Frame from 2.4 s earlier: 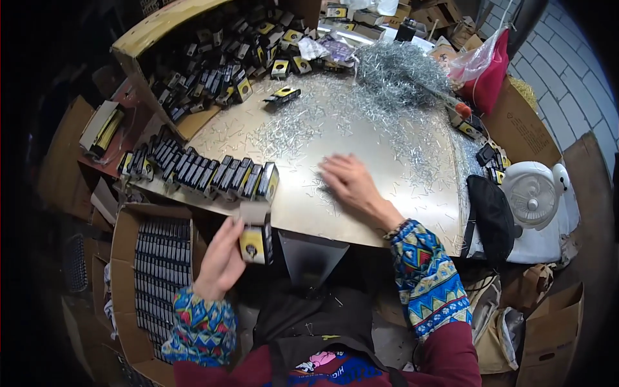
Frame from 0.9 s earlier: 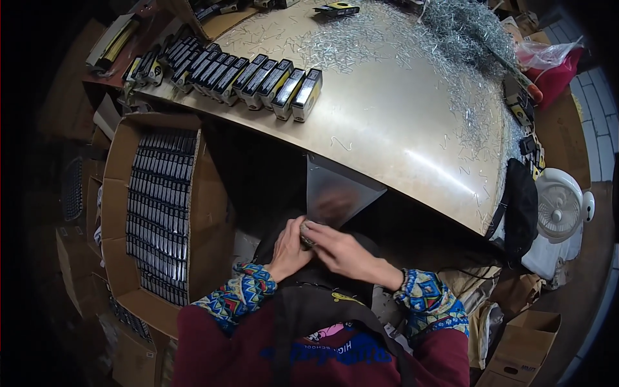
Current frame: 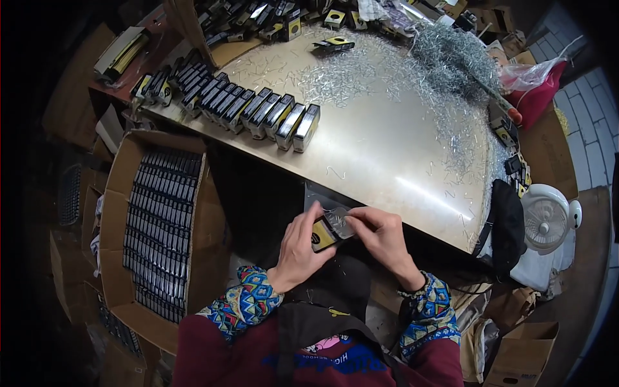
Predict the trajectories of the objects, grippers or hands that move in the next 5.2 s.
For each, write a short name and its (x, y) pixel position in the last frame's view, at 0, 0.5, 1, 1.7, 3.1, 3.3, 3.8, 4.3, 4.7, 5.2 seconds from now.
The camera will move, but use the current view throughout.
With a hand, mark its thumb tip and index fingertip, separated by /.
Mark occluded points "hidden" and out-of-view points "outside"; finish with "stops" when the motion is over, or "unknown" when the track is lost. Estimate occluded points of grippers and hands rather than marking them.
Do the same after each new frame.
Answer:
small black and yellow box: (325, 231) (325, 224) (321, 223) (324, 226) (320, 128) stops
small black and yellow box: (336, 44) (336, 44) (336, 44) (336, 44) (336, 44) (340, 47) (382, 39) (369, 164) (279, 240) (311, 261)
left hand: (333, 248)/(315, 204) (338, 240)/(319, 196) (336, 240)/(313, 195) (335, 239)/(322, 203) (319, 82)/(318, 65) (341, 54)/(327, 43) (380, 49)/(376, 22) (358, 181)/(358, 148) (278, 225)/(284, 218) (310, 254)/(316, 242)
right hand: (354, 217)/(355, 209) (334, 233)/(336, 210) (330, 238)/(333, 212) (331, 236)/(332, 215) (337, 102)/(339, 86) (336, 95)/(339, 80) (395, 159)/(398, 140) (397, 166)/(404, 146) (354, 164)/(365, 138) (344, 194)/(356, 161)

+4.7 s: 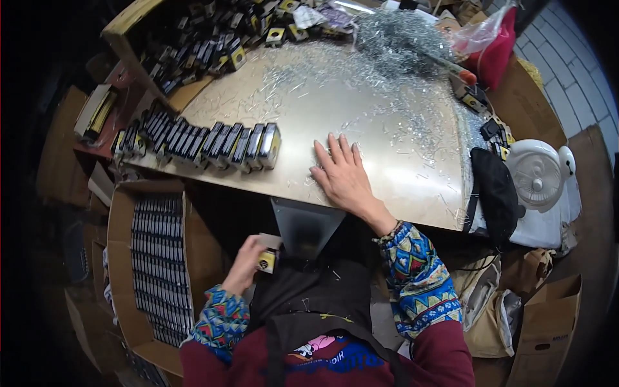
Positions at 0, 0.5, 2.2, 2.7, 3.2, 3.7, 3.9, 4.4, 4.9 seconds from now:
small black and yellow box: (267, 257) (301, 272) (288, 260) (310, 224) (304, 219) (306, 226) (304, 221) stops
left hand: (264, 244)/(268, 237) (299, 265)/(304, 253) (302, 264)/(286, 249) (323, 243)/(287, 199) (321, 234)/(294, 200) (319, 243)/(290, 192) (318, 238)/(294, 195) (319, 236)/(297, 203) (319, 234)/(297, 200)
right hand: (316, 171)/(321, 144) (310, 202)/(314, 169) (307, 253)/(303, 243) (332, 206)/(332, 204) (317, 227)/(312, 206) (318, 213)/(313, 204) (319, 214)/(315, 205) (323, 210)/(319, 203) (317, 217)/(313, 211)

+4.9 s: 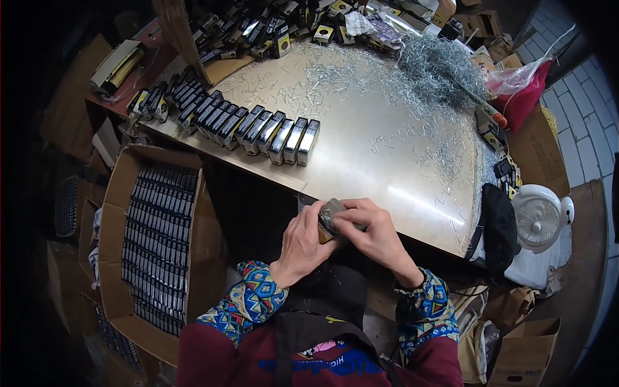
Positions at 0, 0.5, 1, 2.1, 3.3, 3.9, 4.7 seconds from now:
small black and yellow box: (329, 222) (328, 219) (324, 220) (337, 216) (332, 229) (375, 178) (333, 145)
left hand: (337, 237)/(325, 201) (337, 237)/(320, 192) (329, 231)/(316, 196) (344, 235)/(330, 191) (341, 235)/(326, 210) (354, 193)/(353, 167) (291, 50)/(285, 49)
right hand: (343, 221)/(340, 215) (356, 211)/(354, 202) (331, 230)/(334, 213) (362, 212)/(361, 201) (342, 234)/(342, 223) (386, 187)/(390, 169) (400, 161)/(400, 145)

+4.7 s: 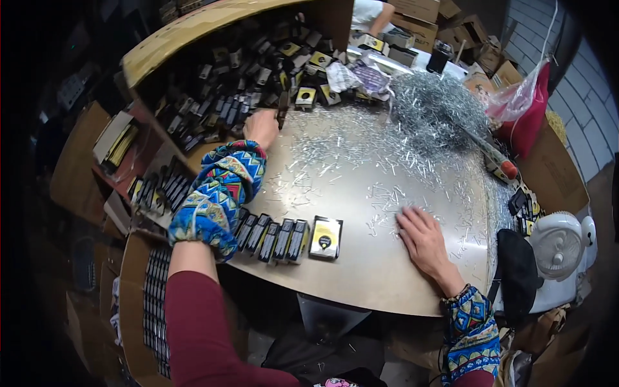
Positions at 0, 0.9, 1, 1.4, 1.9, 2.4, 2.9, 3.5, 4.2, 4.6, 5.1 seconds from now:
small black and yellow box: hidden (326, 124) (304, 134) (264, 308) (319, 345) (313, 340) (309, 338) (321, 326) (325, 324) (324, 322) (320, 324)
left hand: (279, 121)/(273, 120) (321, 140)/(315, 111) (310, 144)/(301, 122) (254, 289)/(268, 284) (316, 336)/(320, 328) (326, 349)/(310, 325) (321, 346)/(304, 318) (330, 335)/(313, 306) (336, 334)/(317, 304) (333, 325)/(316, 305) (335, 328)/(317, 305)
right hand: (406, 230)/(404, 212) (370, 254)/(368, 227) (370, 261)/(364, 235) (367, 251)/(373, 227) (329, 319)/(332, 296) (326, 354)/(312, 340) (324, 343)/(326, 338) (340, 322)/(342, 314) (335, 331)/(336, 318) (332, 325)/(332, 312) (329, 326)/(326, 321)

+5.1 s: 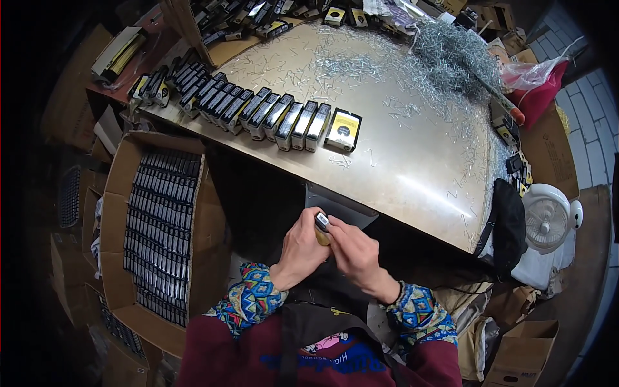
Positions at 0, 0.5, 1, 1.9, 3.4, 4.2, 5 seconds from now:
small black and yellow box: (343, 130) (365, 134) (332, 134) (342, 135) (179, 175) hidden hidden
small black and yellow box: (322, 228) (336, 136) (317, 123) (332, 132) (175, 178) hidden hidden
row of black and yellow boxes: (251, 109) (251, 109) (257, 114) (274, 113) (174, 184) (180, 161) (186, 159)
small black and yellow box: hidden hidden hidden hidden hidden (209, 82) (199, 133)
left hand: (334, 239)/(319, 210) (333, 150)/(325, 123) (346, 158)/(325, 119) (219, 86)/(196, 77) (115, 193)/(111, 199) (216, 184)/(206, 165) (218, 180)/(208, 161)
right hand: (332, 231)/(332, 224) (359, 157)/(374, 111) (345, 99)/(326, 104) (289, 48)/(295, 48) (188, 187)/(196, 162) (194, 165)/(203, 161) (188, 145)/(191, 118)

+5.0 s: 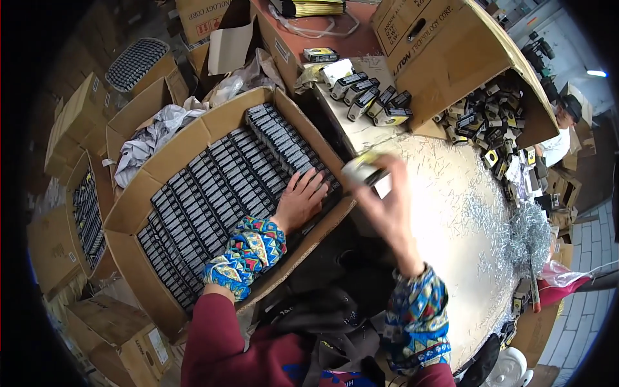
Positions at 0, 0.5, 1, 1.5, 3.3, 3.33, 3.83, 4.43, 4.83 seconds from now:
row of black and yellow boxes: (288, 147) (292, 144) (262, 127) stops
small black and yellow box: (364, 171) (330, 201) hidden hidden hidden hidden hidden hidden hidden
small black and yellow box: hidden hidden hidden hidden (442, 216) (441, 230) (344, 294) (346, 324) (349, 326)
bunch of small metal hooks: hidden hidden hidden hidden (452, 287) (451, 290) (440, 292) (406, 306) (361, 320)
left hand: (321, 204)/(328, 183) (316, 214)/(334, 193) (404, 173)/(409, 167) (392, 117)/(396, 91) (434, 234)/(439, 217) (438, 240)/(440, 227) (351, 281)/(355, 278) (353, 313)/(354, 310) (352, 318)/(356, 313)
right hand: (360, 182)/(379, 161) (373, 253)/(376, 226) (420, 272)/(423, 258) (420, 285)/(425, 273) (453, 302)/(459, 292) (453, 305)/(459, 295) (451, 301)/(458, 290) (413, 303)/(430, 288) (404, 328)/(405, 318)

